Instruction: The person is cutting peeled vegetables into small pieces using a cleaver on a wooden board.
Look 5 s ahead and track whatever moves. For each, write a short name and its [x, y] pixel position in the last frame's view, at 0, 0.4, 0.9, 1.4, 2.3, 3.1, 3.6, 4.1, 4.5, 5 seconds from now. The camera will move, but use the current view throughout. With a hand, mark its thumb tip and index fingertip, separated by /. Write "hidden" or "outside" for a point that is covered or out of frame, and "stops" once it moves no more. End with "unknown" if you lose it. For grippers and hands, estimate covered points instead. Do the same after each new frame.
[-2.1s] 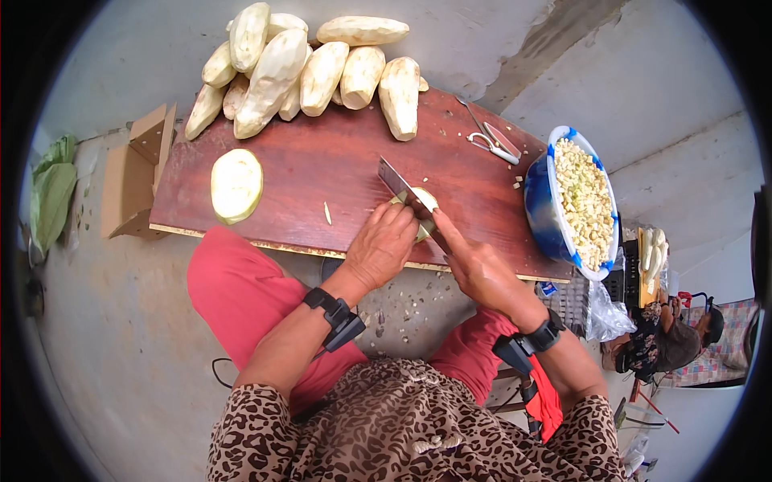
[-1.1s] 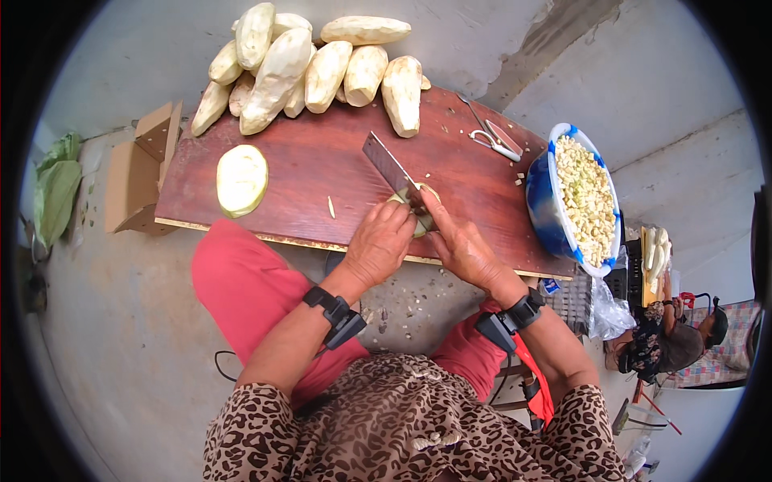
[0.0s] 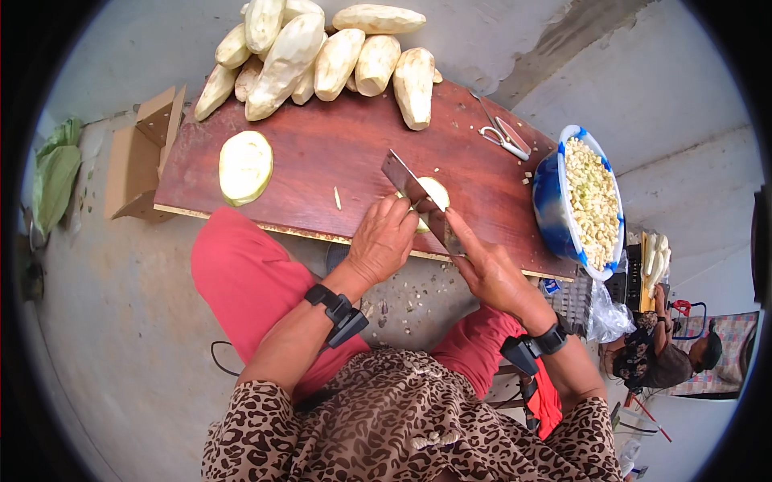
cleaver with green handle: [420, 200] [401, 176] [406, 194] [404, 188] [399, 197] [464, 177] [479, 197] [479, 208] [478, 209] [473, 202]
left hand: [409, 234]/[414, 216] [407, 235]/[414, 214] [405, 237]/[411, 217] [403, 238]/[406, 218] [394, 234]/[400, 218] [395, 226]/[402, 216] [398, 231]/[407, 221] [414, 247]/[439, 198] [431, 234]/[443, 208] [437, 209]/[425, 180]
right hand: [461, 259]/[455, 207] [438, 239]/[435, 189] [447, 255]/[437, 204] [446, 253]/[442, 199] [437, 257]/[431, 202] [463, 231]/[495, 181] [471, 250]/[497, 208] [473, 261]/[499, 219] [473, 260]/[498, 221] [466, 252]/[494, 210]

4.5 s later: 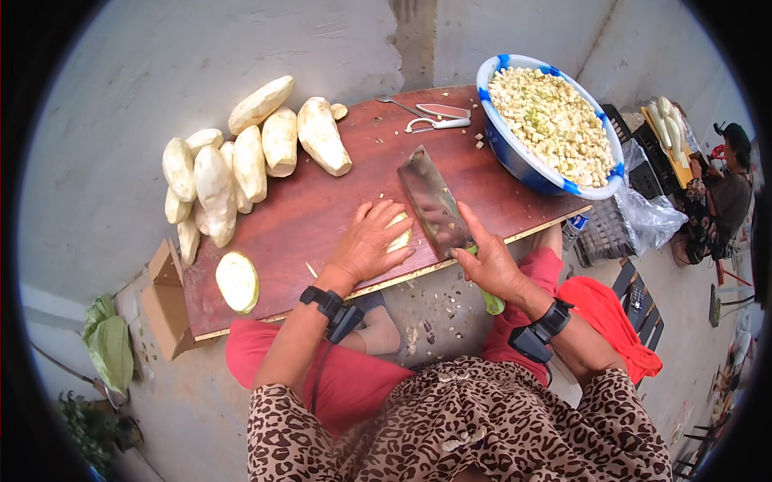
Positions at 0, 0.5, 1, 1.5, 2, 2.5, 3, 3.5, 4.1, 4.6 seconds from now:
cleaver with green handle: [437, 206] [427, 203] [411, 209] [401, 213] stops
left hand: [410, 251]/[409, 223] [408, 225]/[382, 207] [394, 250]/[372, 216] [402, 255]/[386, 214] [409, 241]/[376, 209] [387, 242]/[376, 222] [383, 243]/[376, 239] [393, 248]/[385, 234] [397, 243]/[390, 230] [394, 238]/[383, 226]
right hand: [458, 255]/[463, 204] [447, 251]/[451, 197] [438, 255]/[432, 202] [436, 260]/[423, 210] [434, 250]/[421, 203] [437, 253]/[424, 204] [436, 250]/[421, 204] stops

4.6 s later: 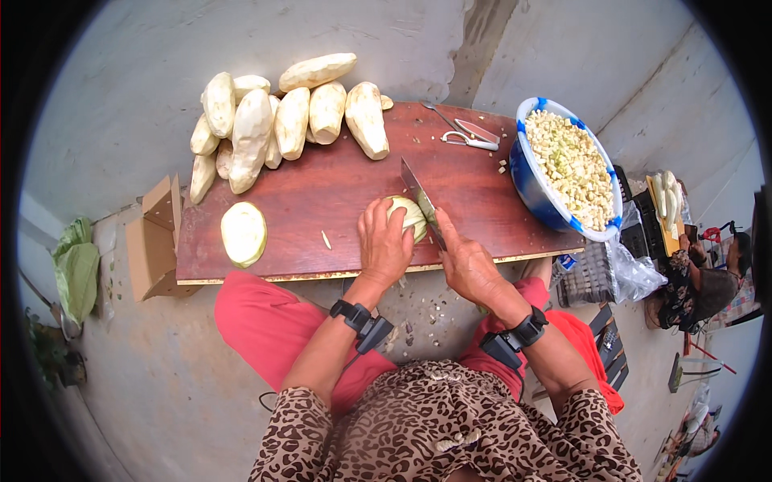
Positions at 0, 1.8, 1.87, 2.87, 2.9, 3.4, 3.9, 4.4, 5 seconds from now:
cleaver with green handle: [423, 204] [418, 208] [417, 208] [406, 198] [404, 195] [412, 208] [405, 196] [402, 209] [404, 213]
right hand: [446, 252]/[443, 209] [454, 256]/[443, 209] [454, 255]/[442, 208] [441, 252]/[432, 206] [438, 250]/[431, 204] [451, 263]/[439, 216] [434, 249]/[428, 199] [439, 261]/[427, 211] [445, 264]/[432, 215]

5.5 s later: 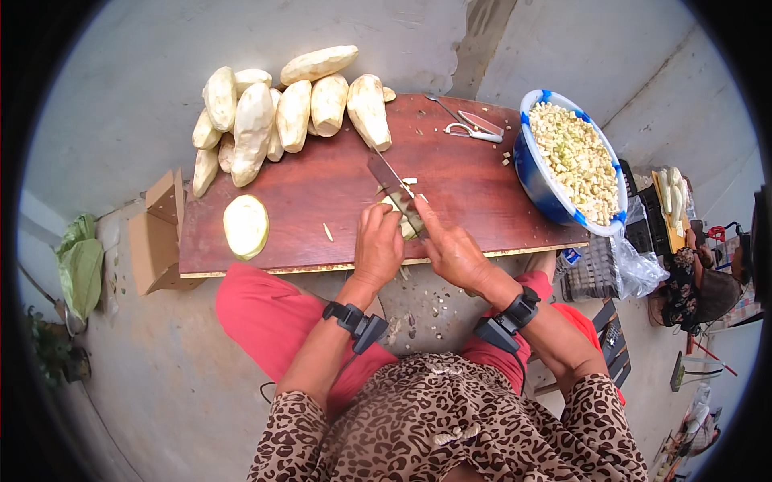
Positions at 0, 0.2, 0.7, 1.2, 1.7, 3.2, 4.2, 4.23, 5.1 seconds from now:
cleaver with green handle: [397, 193] [403, 191] [390, 195] [393, 205] [383, 197] [408, 199] [398, 175] [400, 172] [427, 174]
left hand: [396, 227]/[398, 217] [393, 226]/[393, 215] [393, 226]/[394, 220] [390, 229]/[389, 221] [390, 230]/[390, 223] [370, 179]/[362, 180] [357, 175]/[389, 166] [358, 174]/[391, 166] [349, 170]/[373, 169]
right hand: [430, 245]/[422, 193] [436, 245]/[431, 193] [429, 254]/[416, 205] [434, 260]/[426, 212] [424, 256]/[410, 204] [432, 235]/[432, 194] [421, 202]/[419, 173] [423, 201]/[420, 173] [446, 198]/[451, 174]

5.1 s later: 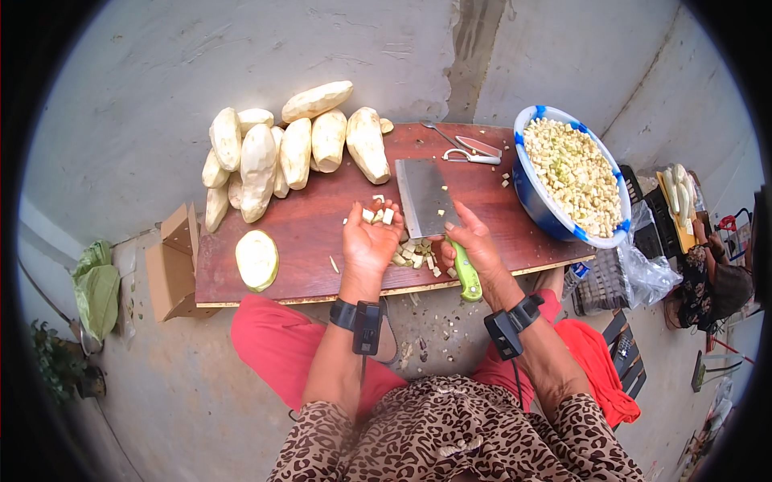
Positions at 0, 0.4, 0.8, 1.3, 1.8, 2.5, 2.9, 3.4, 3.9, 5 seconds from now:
cleaver with green handle: [427, 202] [469, 221] [487, 270] [448, 256] [412, 233] [582, 152] [611, 170] [605, 185] [627, 194] [436, 269]
stack of peeled eggplant slices: [398, 239] [411, 242] [408, 240] [417, 242] [404, 232] [570, 148] [601, 160] hidden hidden hidden
left hand: [354, 203]/[376, 201] [396, 216]/[386, 203] [374, 217]/[353, 202] [421, 239]/[404, 209] [415, 226]/[402, 209] [565, 121]/[556, 116] [586, 179]/[591, 161] [581, 184]/[605, 167] [562, 177]/[577, 156] [348, 232]/[339, 215]
right hand: [446, 226]/[451, 201] [480, 252]/[492, 220] [490, 311]/[509, 277] [448, 296]/[470, 263] [400, 274]/[422, 239] [577, 181]/[599, 156] [601, 204]/[623, 182] [599, 219]/[620, 193] [618, 230]/[641, 207] [457, 315]/[463, 269]

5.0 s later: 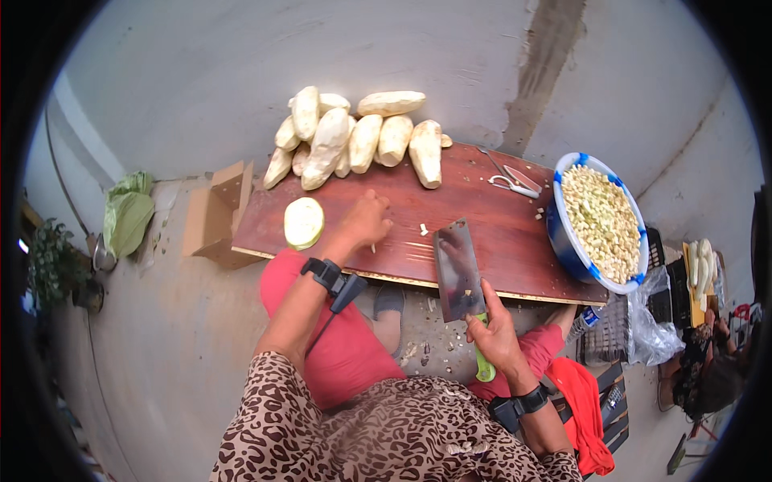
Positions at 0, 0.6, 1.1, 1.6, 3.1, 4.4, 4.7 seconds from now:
cleaver with green handle: [458, 272] [425, 259] [486, 261] [473, 243] [465, 230] [579, 266] [537, 287]
stack of peeled eggplant slices: [304, 223] [311, 222] [423, 237] [437, 236] [442, 239] stops
left hand: [388, 223]/[384, 207] [320, 218]/[297, 203] [430, 243]/[425, 211] [438, 266]/[434, 220] [447, 267]/[446, 239] [439, 265]/[440, 236] [438, 265]/[439, 236]
right hand: [467, 318]/[482, 279] [438, 297]/[448, 257] [492, 300]/[509, 268] [485, 291]/[495, 252] [496, 287]/[490, 250] [559, 301]/[564, 305] [522, 329]/[533, 327]

